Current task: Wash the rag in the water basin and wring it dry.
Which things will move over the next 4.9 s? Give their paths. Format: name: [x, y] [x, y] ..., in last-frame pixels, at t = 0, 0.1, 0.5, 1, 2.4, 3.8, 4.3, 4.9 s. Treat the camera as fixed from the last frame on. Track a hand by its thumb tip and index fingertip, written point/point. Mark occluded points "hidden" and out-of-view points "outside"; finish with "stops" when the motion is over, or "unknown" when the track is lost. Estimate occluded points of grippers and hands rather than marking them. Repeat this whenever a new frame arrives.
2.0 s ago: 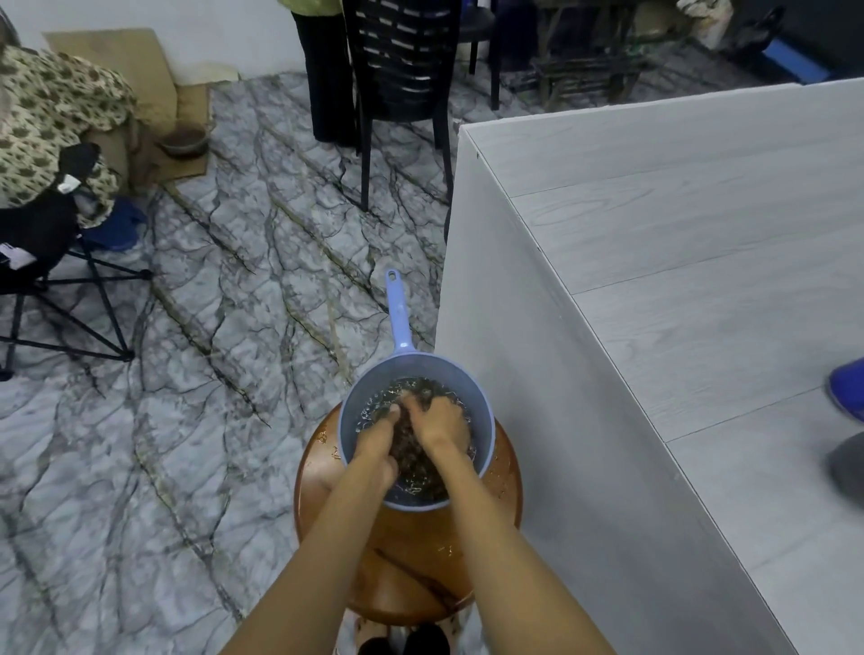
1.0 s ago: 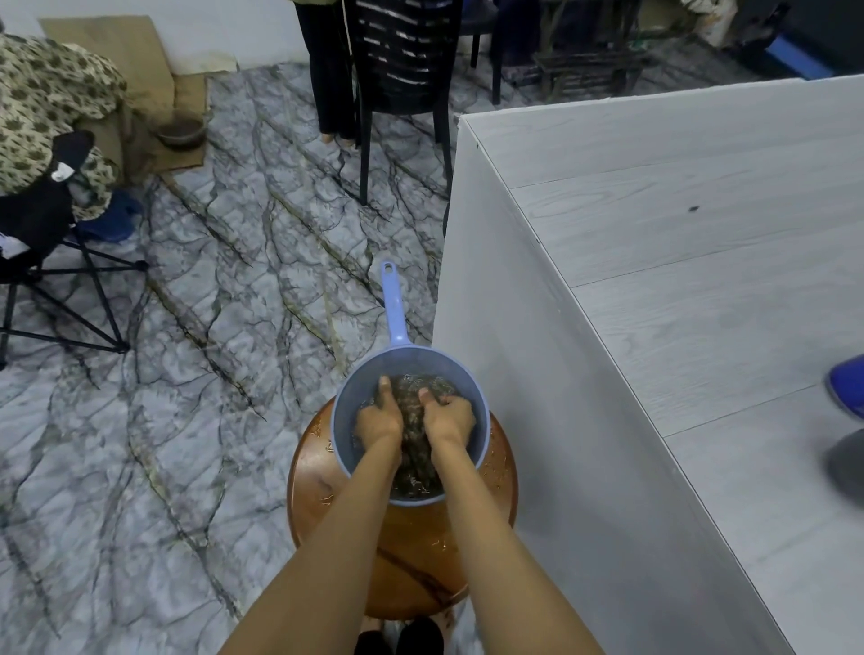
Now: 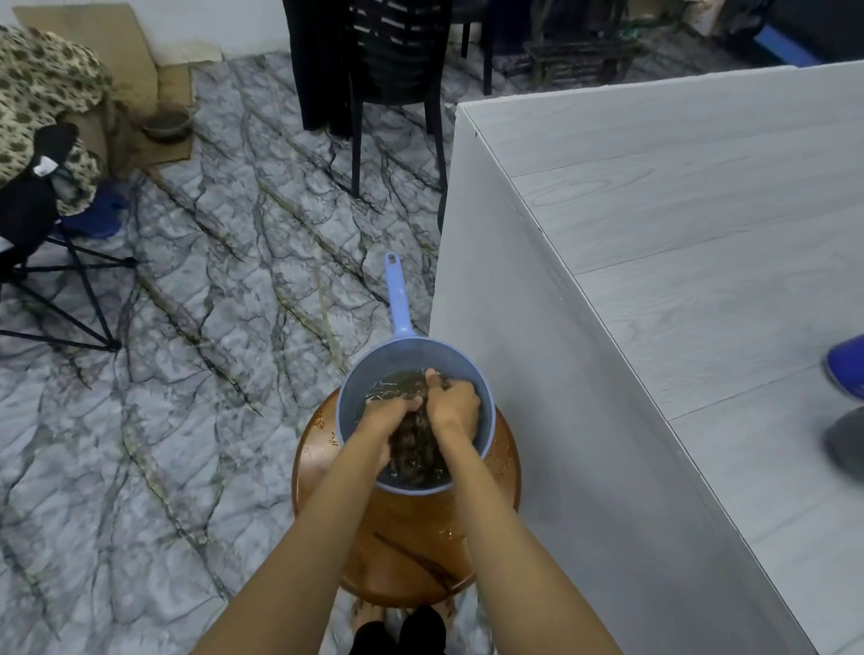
brown knitted rag: [413, 435] [415, 428] [416, 420] [417, 416] [425, 404] [425, 424] [430, 422] [423, 419]
left hand: [422, 400]/[418, 406] [411, 395]/[405, 409] [390, 376]/[395, 410] [391, 367]/[408, 405] [416, 403]/[391, 397] [419, 415]/[415, 375] [416, 387]/[409, 401] [411, 373]/[414, 392]
right hand: [435, 369]/[428, 389] [439, 365]/[424, 395] [433, 378]/[423, 390] [434, 369]/[424, 393] [458, 380]/[443, 400] [445, 380]/[432, 396] [456, 367]/[437, 393] [431, 377]/[424, 389]

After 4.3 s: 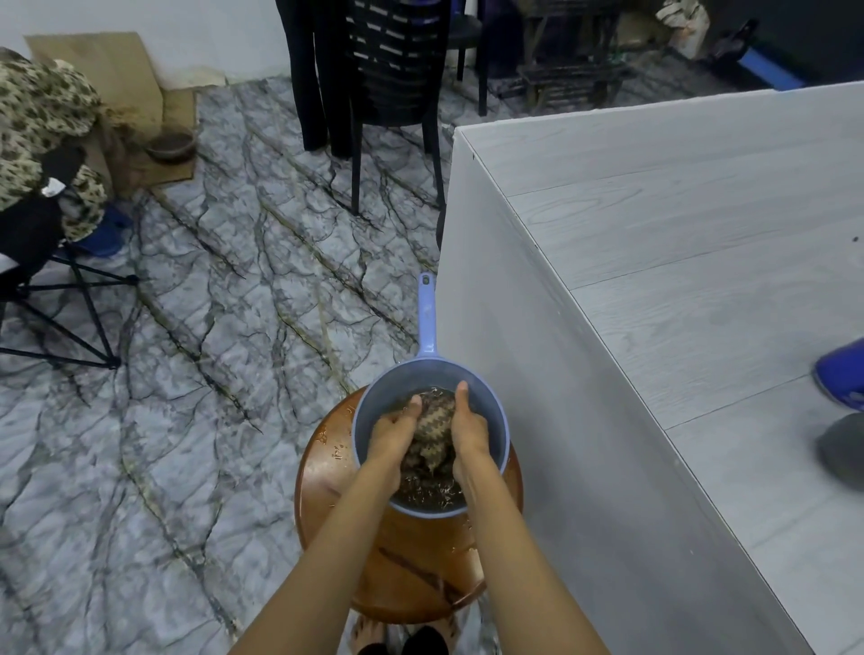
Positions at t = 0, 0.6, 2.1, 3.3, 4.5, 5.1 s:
brown knitted rag: [432, 435] [425, 432] [430, 436] [425, 447] [419, 447] [418, 447]
left hand: [418, 400]/[411, 414] [414, 386]/[416, 406] [418, 394]/[403, 416] [409, 396]/[408, 421] [416, 407]/[428, 432] [412, 395]/[410, 421]
right hand: [457, 380]/[439, 406] [433, 390]/[426, 402] [427, 405]/[431, 406] [439, 403]/[444, 408] [418, 410]/[428, 423] [418, 433]/[418, 438]

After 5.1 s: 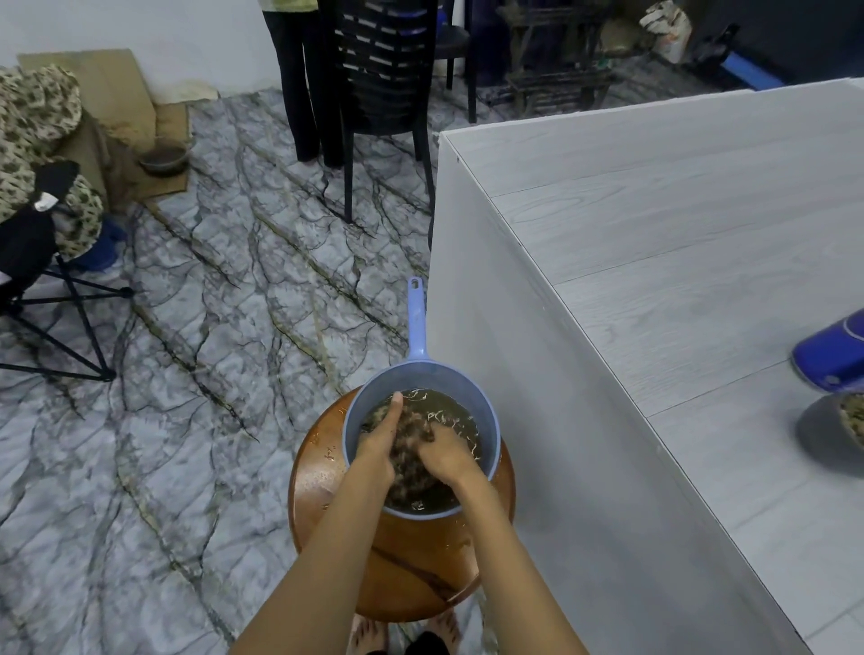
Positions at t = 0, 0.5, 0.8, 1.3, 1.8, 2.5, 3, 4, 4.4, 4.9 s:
brown knitted rag: [410, 447] [421, 446] [421, 446] [416, 419] [429, 446] [427, 443] [411, 435] [421, 384] [414, 374] [403, 388]
left hand: [403, 395]/[403, 422] [427, 417]/[425, 410] [395, 402]/[393, 413] [431, 381]/[427, 369] [437, 325]/[426, 378] [442, 342]/[425, 386] [387, 356]/[410, 393] [459, 328]/[455, 355] [453, 343]/[436, 365] [415, 370]/[417, 389]
right hand: [410, 433]/[411, 438] [425, 411]/[420, 408] [421, 413]/[422, 415] [430, 435]/[435, 386] [432, 445]/[383, 423] [392, 448]/[393, 442] [408, 434]/[411, 441] [400, 431]/[352, 433] [373, 457]/[376, 450] [410, 445]/[406, 453]

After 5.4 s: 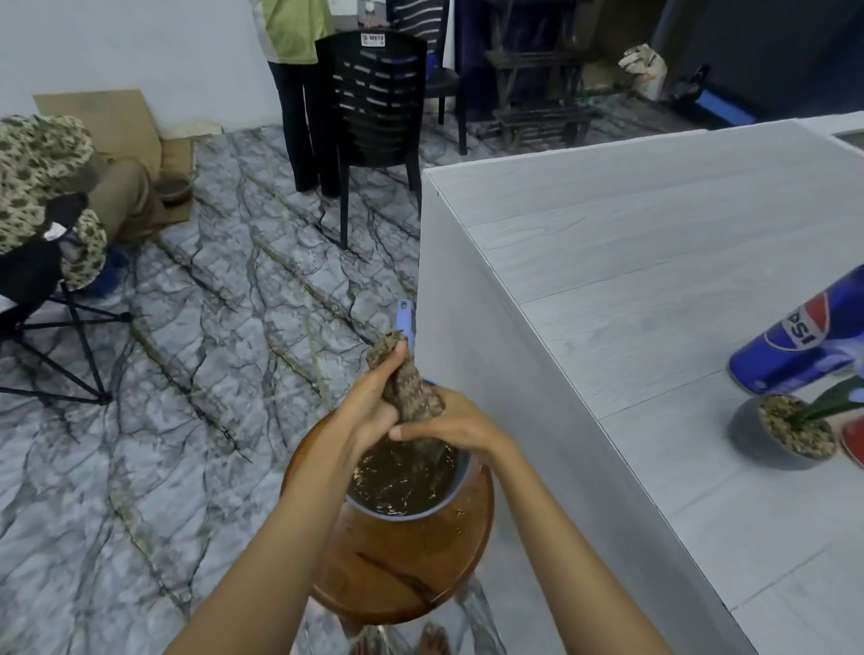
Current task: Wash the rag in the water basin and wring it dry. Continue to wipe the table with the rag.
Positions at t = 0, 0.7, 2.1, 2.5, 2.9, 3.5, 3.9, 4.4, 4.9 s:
brown knitted rag: [408, 389] [665, 490] outside outside outside outside hidden hidden hidden
left hand: [410, 346]/[423, 348] [686, 471]/[695, 446] outside outside outside outside outside unknown
right hand: [387, 433]/[398, 403] [701, 510]/[695, 469] outside outside outside outside unknown

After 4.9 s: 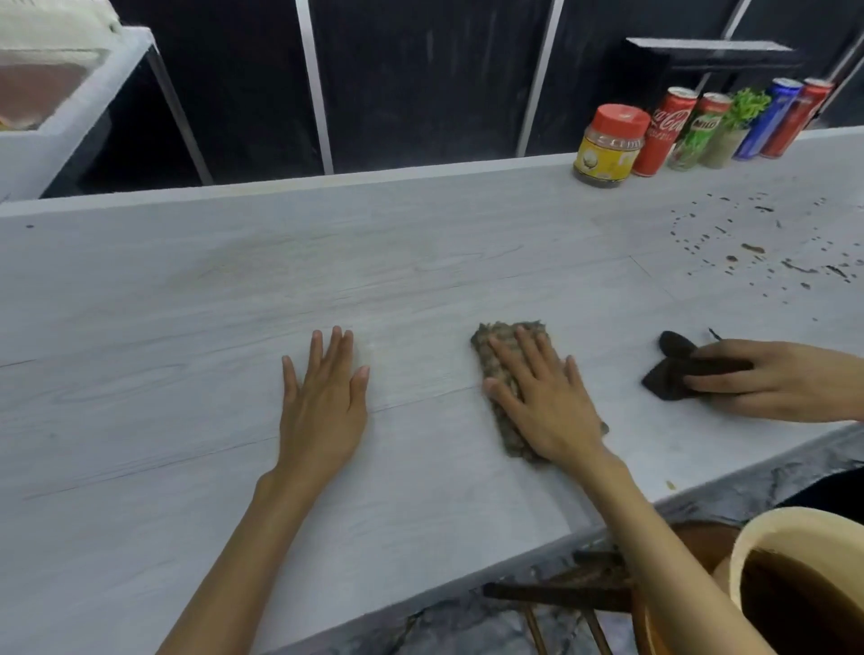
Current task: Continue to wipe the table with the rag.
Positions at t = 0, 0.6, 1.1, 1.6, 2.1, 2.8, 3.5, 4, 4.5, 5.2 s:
brown knitted rag: [524, 389] [539, 309] [444, 283] [363, 275] [276, 250] [227, 307] [111, 374] [187, 390] [277, 358] [385, 430]
left hand: [358, 362]/[341, 323] [362, 296]/[342, 268] [334, 275]/[309, 245] [284, 260]/[258, 234] [228, 255]/[202, 232] [148, 301]/[121, 275] [1, 344]/outside [128, 330]/[125, 291] [220, 338]/[215, 299] [283, 359]/[270, 315]
right hand: [493, 375]/[499, 329] [507, 298]/[512, 266] [418, 281]/[404, 251] [342, 286]/[315, 254] [245, 257]/[226, 230] [190, 326]/[158, 295] [59, 398]/[28, 356] [133, 404]/[120, 348] [237, 352]/[241, 307] [346, 428]/[338, 369]

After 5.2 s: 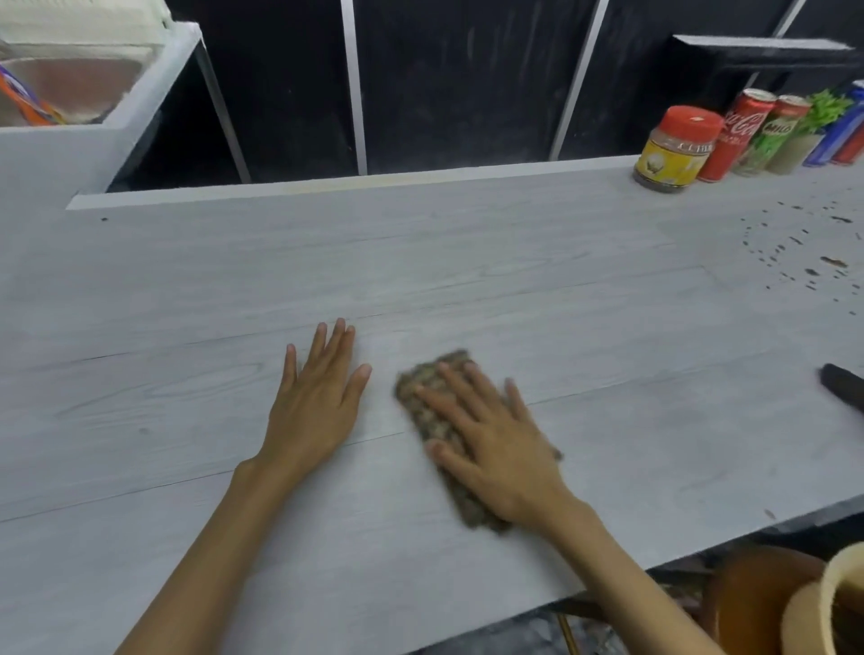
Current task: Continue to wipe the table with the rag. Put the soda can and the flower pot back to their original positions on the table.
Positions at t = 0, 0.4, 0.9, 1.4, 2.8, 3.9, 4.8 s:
brown knitted rag: [466, 440] [473, 371] [475, 357] [350, 469] outside outside outside
blue Pepsi can: outside outside outside outside outside outside [233, 231]
red Coca-Cola can: outside outside outside outside outside outside [329, 188]
left hand: [363, 363]/[347, 317] [336, 395]/[313, 347] [184, 457]/[152, 401] outside outside outside [227, 195]/[227, 151]
right hand: [430, 437]/[420, 376] [439, 362]/[442, 318] [429, 351]/[434, 310] [267, 482]/[269, 418] outside outside [276, 164]/[323, 117]

